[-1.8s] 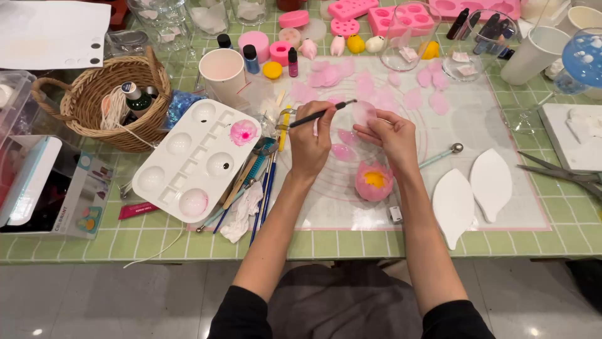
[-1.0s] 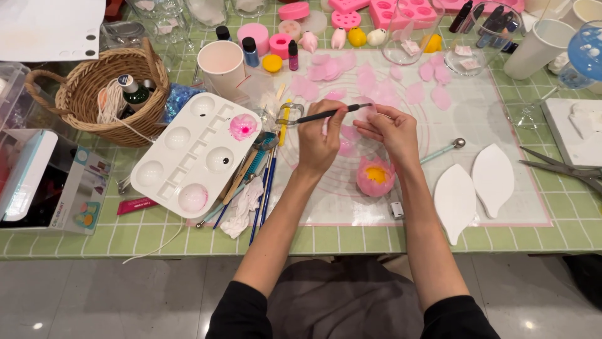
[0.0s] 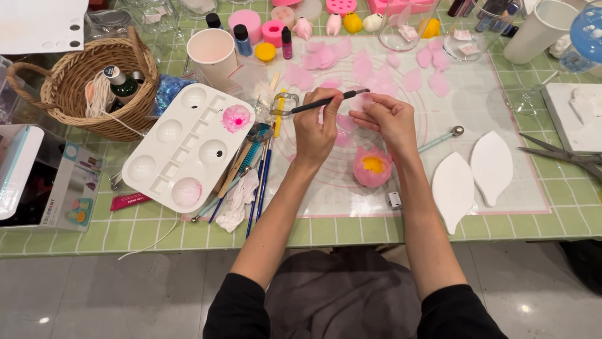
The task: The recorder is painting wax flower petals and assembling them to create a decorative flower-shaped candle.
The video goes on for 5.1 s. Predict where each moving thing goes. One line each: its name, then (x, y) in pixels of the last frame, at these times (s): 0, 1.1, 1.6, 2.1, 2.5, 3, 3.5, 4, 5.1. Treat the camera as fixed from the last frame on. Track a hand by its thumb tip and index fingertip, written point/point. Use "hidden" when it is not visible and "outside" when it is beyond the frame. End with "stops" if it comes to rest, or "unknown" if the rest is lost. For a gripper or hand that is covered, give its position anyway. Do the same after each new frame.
black paintbrush: (328, 101) (329, 101) (323, 104) (323, 98) (317, 99) (328, 100) (310, 92) (323, 95) (298, 87)
left hand: (337, 95)/(336, 95) (340, 96)/(338, 97) (336, 98)/(334, 99) (334, 93)/(332, 95) (331, 94)/(329, 96) (337, 96)/(336, 98) (321, 88)/(323, 91) (331, 90)/(330, 94) (310, 81)/(311, 84)

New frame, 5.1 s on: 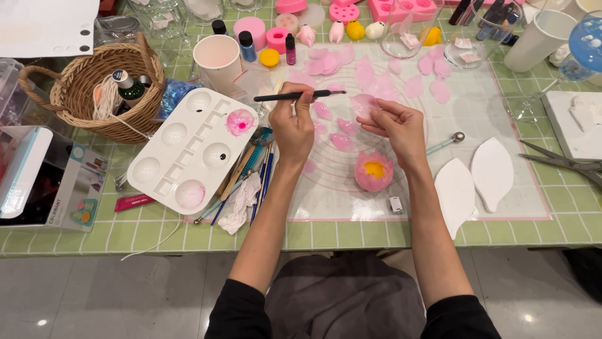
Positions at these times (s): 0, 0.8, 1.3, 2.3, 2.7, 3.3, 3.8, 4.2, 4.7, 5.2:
black paintbrush: (299, 95) (331, 112) (332, 113) (326, 113) (331, 117) (332, 115) (324, 106) (324, 104) (318, 101) (317, 102)
left hand: (311, 89)/(312, 93) (343, 107)/(338, 109) (345, 111)/(339, 111) (344, 109)/(338, 108) (348, 109)/(342, 109) (347, 109)/(342, 109) (337, 102)/(336, 104) (334, 100)/(335, 102) (329, 97)/(330, 98) (329, 97)/(329, 98)

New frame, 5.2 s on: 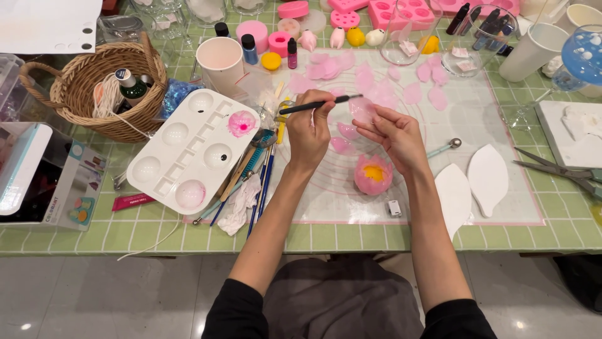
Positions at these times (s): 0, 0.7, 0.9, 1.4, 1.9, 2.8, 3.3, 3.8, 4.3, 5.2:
black paintbrush: (320, 104) (325, 109) (305, 101) (340, 112) (330, 111) (337, 114) (327, 109) (277, 92) (202, 114) (313, 90)
left hand: (332, 100)/(332, 101) (337, 103)/(334, 105) (316, 95)/(316, 99) (348, 108)/(346, 110) (342, 107)/(341, 110) (344, 110)/(343, 113) (335, 105)/(335, 109) (289, 87)/(289, 87) (209, 107)/(209, 108) (322, 86)/(322, 90)
right hand: (378, 117)/(370, 105) (375, 119)/(368, 110) (379, 125)/(372, 118) (379, 124)/(372, 116) (379, 124)/(371, 114) stops

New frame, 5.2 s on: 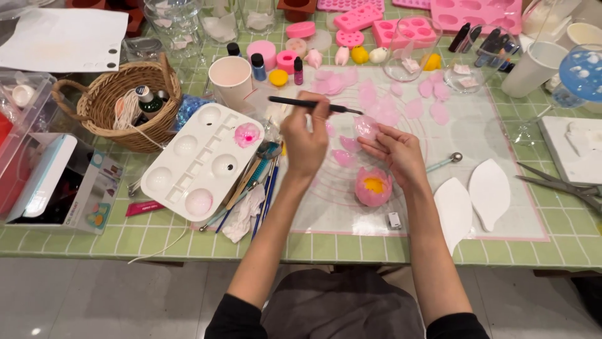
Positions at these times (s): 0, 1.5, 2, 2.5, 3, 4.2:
black paintbrush: (315, 105) (324, 118) (318, 116) (325, 119) (319, 117) (339, 131)
left hand: (323, 101)/(324, 105) (336, 114)/(334, 116) (327, 111)/(327, 114) (333, 116)/(332, 118) (324, 113)/(326, 116) (354, 128)/(348, 126)

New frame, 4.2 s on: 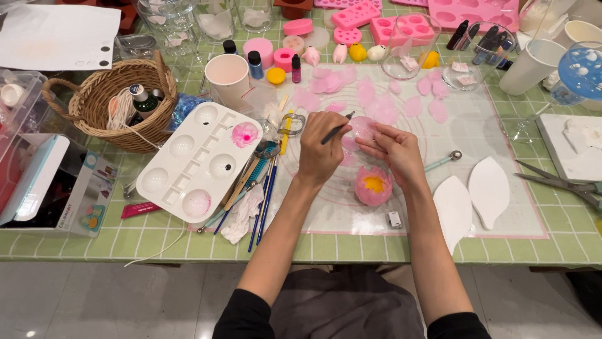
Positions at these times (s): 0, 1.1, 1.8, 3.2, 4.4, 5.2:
black paintbrush: (337, 129) (328, 120) (280, 109) (285, 110) (210, 132) (303, 110)
pink wax petal: (364, 128) (367, 125) (368, 140) (425, 131) stops
pink wax petal: hidden hidden hidden (399, 144) (362, 124) (370, 124)
left hand: (352, 125)/(347, 124) (339, 116)/(338, 118) (285, 101)/(288, 103) (291, 103)/(293, 104) (223, 125)/(220, 131) (316, 103)/(315, 107)
right hand: (377, 134)/(370, 125) (380, 133)/(374, 122) (381, 137)/(375, 136) (408, 150)/(419, 144) (377, 126)/(372, 125) (385, 127)/(377, 119)

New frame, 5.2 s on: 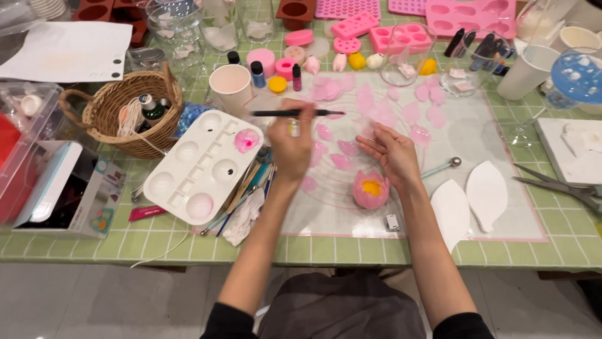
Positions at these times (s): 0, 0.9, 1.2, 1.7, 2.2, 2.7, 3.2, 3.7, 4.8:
black paintbrush: (297, 113) (340, 128) (338, 128) (345, 129) (342, 135) (344, 132) (339, 135) (338, 127) (334, 130)
left hand: (309, 106)/(309, 110) (357, 121)/(352, 125) (354, 122)/(350, 125) (356, 124)/(352, 128) (357, 128)/(353, 131) (355, 127)/(352, 130) (354, 128)/(349, 133) (348, 123)/(345, 127) (349, 126)/(345, 129)

